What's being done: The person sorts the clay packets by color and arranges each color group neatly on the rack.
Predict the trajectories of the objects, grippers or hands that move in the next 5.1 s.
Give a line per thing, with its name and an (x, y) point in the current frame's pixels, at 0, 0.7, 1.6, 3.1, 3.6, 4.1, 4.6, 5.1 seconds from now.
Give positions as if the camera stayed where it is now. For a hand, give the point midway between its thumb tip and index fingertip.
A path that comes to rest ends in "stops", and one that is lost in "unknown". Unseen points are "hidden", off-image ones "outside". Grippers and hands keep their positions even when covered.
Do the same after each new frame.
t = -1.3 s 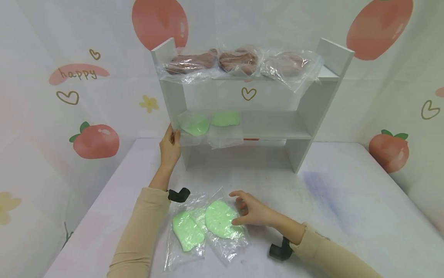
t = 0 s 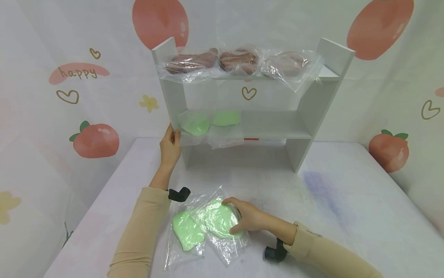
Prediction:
green clay packet in clear bag: (223, 219) (224, 218) (235, 200) (255, 184) (261, 173) (267, 157) (268, 145) (267, 138)
right hand: (223, 220) (224, 214) (238, 198) (261, 182) (269, 172) (275, 157) (277, 148) (276, 141)

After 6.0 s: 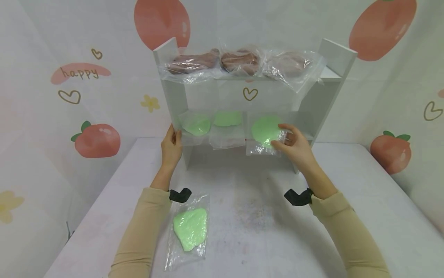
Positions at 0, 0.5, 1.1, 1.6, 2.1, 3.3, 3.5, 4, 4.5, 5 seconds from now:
green clay packet in clear bag: (266, 131) (264, 129) (261, 127) (259, 126) (257, 124) stops
right hand: (274, 133) (271, 129) (267, 128) (266, 127) (266, 125) (272, 138) (269, 143) (253, 164) (230, 184) (215, 198)

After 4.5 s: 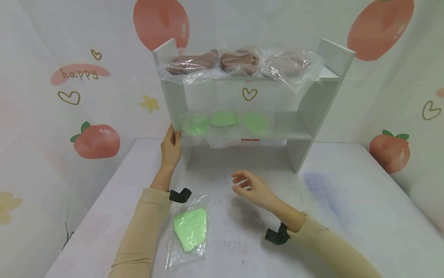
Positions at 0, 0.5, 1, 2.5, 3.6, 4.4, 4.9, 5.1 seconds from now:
green clay packet in clear bag: (190, 229) (190, 229) (190, 229) (191, 228) (199, 224) (218, 205) (227, 199) (230, 198)
right hand: (230, 184) (214, 198) (206, 206) (203, 211) (203, 209) (218, 189) (228, 183) (232, 182)

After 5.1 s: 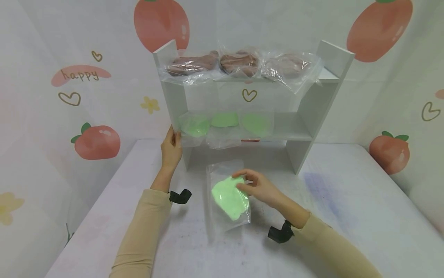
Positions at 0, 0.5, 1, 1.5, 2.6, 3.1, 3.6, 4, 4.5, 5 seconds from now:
green clay packet in clear bag: (230, 198) (239, 193) (250, 188) (261, 178) (288, 153) (300, 142) (309, 139) (307, 136) (298, 133) (292, 129)
right hand: (232, 183) (240, 181) (253, 177) (266, 169) (299, 146) (312, 137) (324, 130) (318, 130) (304, 127) (298, 123)

